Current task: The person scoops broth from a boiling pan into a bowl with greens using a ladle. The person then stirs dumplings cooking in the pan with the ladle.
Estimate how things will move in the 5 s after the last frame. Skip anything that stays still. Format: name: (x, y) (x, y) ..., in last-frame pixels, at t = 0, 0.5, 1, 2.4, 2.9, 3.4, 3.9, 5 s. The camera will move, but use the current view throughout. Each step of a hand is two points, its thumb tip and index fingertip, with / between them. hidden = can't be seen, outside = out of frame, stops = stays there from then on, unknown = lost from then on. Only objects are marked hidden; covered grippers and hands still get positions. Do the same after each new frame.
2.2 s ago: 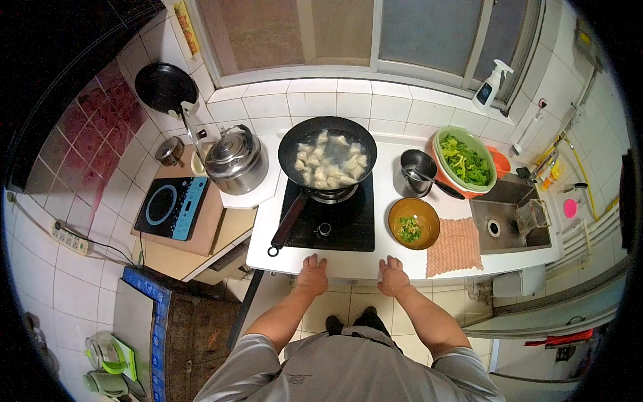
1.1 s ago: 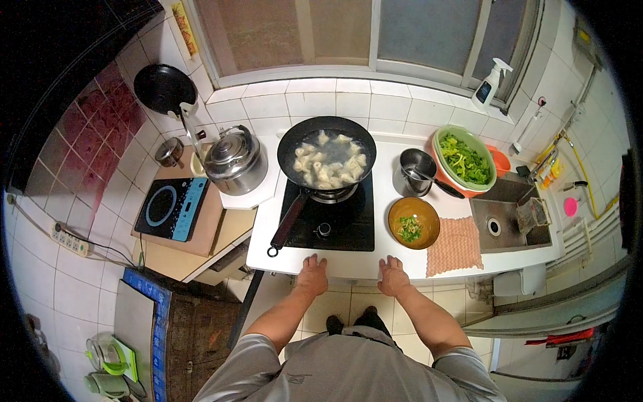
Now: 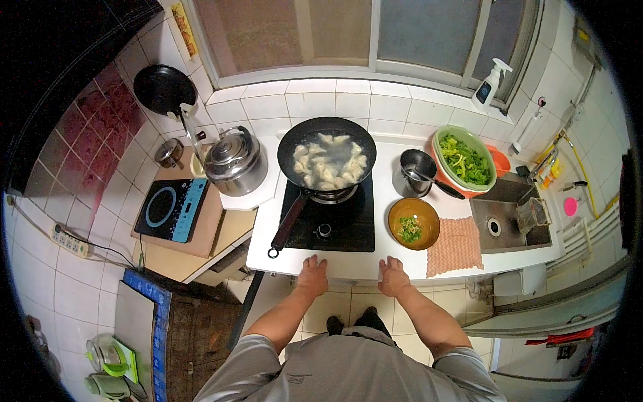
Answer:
left hand: (321, 278)/(322, 260) (320, 278)/(322, 260) (321, 279)/(323, 260) (321, 278)/(322, 260) (321, 278)/(323, 260) (324, 272)/(323, 257) (326, 268)/(321, 256) (445, 181)/(449, 187)
right hand: (380, 285)/(383, 261) (380, 285)/(384, 261) (380, 285)/(384, 261) (380, 285)/(383, 261) (380, 284)/(384, 261) (383, 282)/(382, 262) (384, 279)/(384, 266) (452, 186)/(451, 184)

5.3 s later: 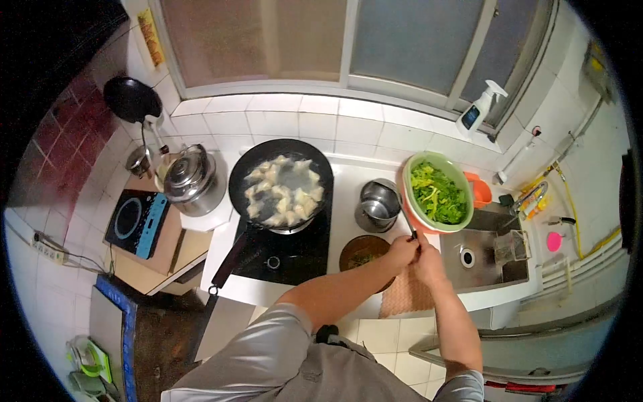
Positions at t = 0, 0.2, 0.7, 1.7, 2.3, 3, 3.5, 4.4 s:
steel ladle with black handle: (404, 213) (406, 207) (303, 207) (298, 207) (296, 213) (305, 226) (312, 231) (321, 234)
left hand: (419, 242)/(422, 245) (416, 242)/(419, 248) (317, 228)/(323, 232) (305, 213)/(311, 222) (304, 225)/(309, 232) (258, 244)/(255, 235) (240, 271)/(237, 264) (241, 268)/(236, 258)
right hand: (418, 257)/(420, 231) (411, 258)/(419, 232) (313, 241)/(312, 229) (302, 220)/(299, 220) (303, 228)/(306, 218) (315, 241)/(316, 232) (323, 247)/(321, 240) (336, 250)/(333, 240)

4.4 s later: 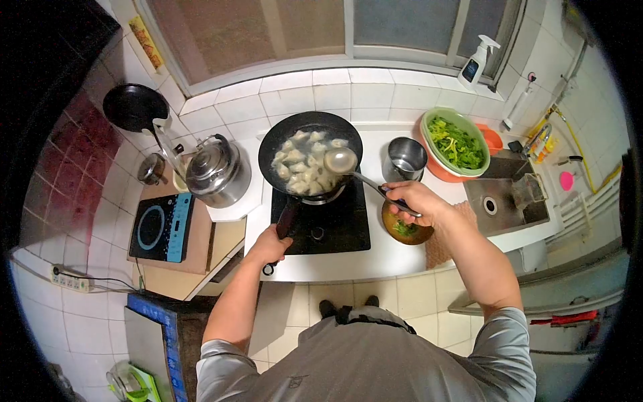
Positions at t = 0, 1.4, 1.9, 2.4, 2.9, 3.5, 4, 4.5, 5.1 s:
steel ladle with black handle: (372, 184) (449, 225) (448, 230) (379, 173) (349, 165) (350, 168) (356, 172) (362, 175) (389, 179)
right hand: (390, 195)/(382, 189) (463, 267)/(465, 243) (462, 260)/(459, 245) (398, 186)/(390, 178) (359, 173)/(357, 174) (361, 176)/(358, 173) (372, 179)/(366, 180) (378, 183)/(371, 181) (413, 189)/(403, 184)

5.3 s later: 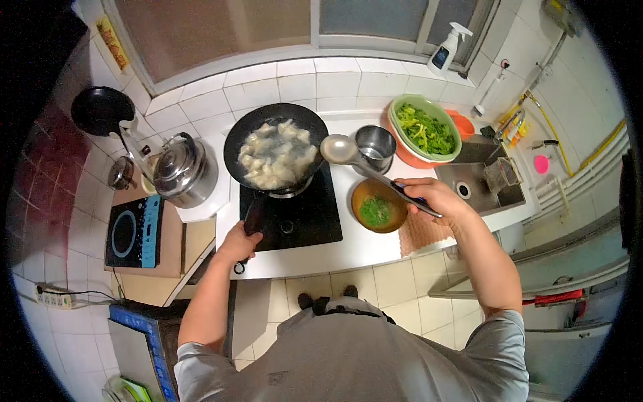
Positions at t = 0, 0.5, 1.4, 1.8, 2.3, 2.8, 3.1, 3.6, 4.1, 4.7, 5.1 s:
steel ladle with black handle: (381, 178) (413, 220) (418, 217) (355, 168) (310, 159) (312, 160) (318, 162) (331, 169) (366, 174) (419, 220) (430, 203)
right hand: (408, 191)/(397, 185) (433, 243)/(427, 237) (436, 246)/(432, 233) (383, 195)/(375, 182) (324, 169)/(322, 166) (328, 166)/(322, 164) (334, 166)/(327, 167) (349, 174)/(341, 172) (396, 185)/(383, 179) (438, 245)/(433, 236) (447, 250)/(449, 228)

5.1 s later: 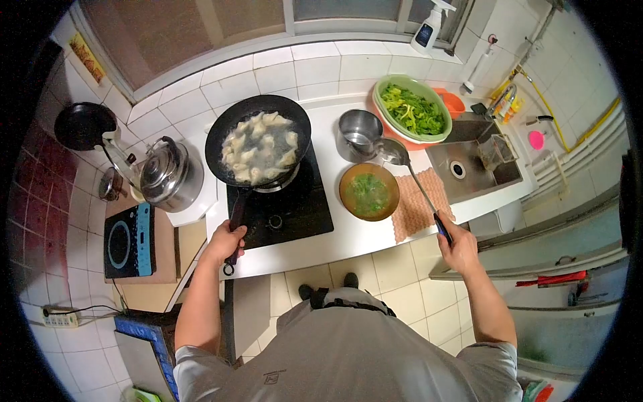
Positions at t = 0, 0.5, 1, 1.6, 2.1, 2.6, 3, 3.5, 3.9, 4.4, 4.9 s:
steel ladle with black handle: (420, 188) (388, 167) (296, 153) (292, 158) (299, 154) (312, 155) (361, 165) (411, 205) (420, 188) (409, 206) (396, 220)
right hand: (442, 236)/(442, 213) (412, 199)/(406, 185) (312, 162)/(310, 157) (308, 166)/(307, 162) (318, 158)/(313, 159) (337, 161)/(329, 160) (397, 178)/(385, 173) (436, 231)/(429, 222) (442, 236)/(442, 213) (431, 242)/(426, 220) (417, 243)/(412, 232)

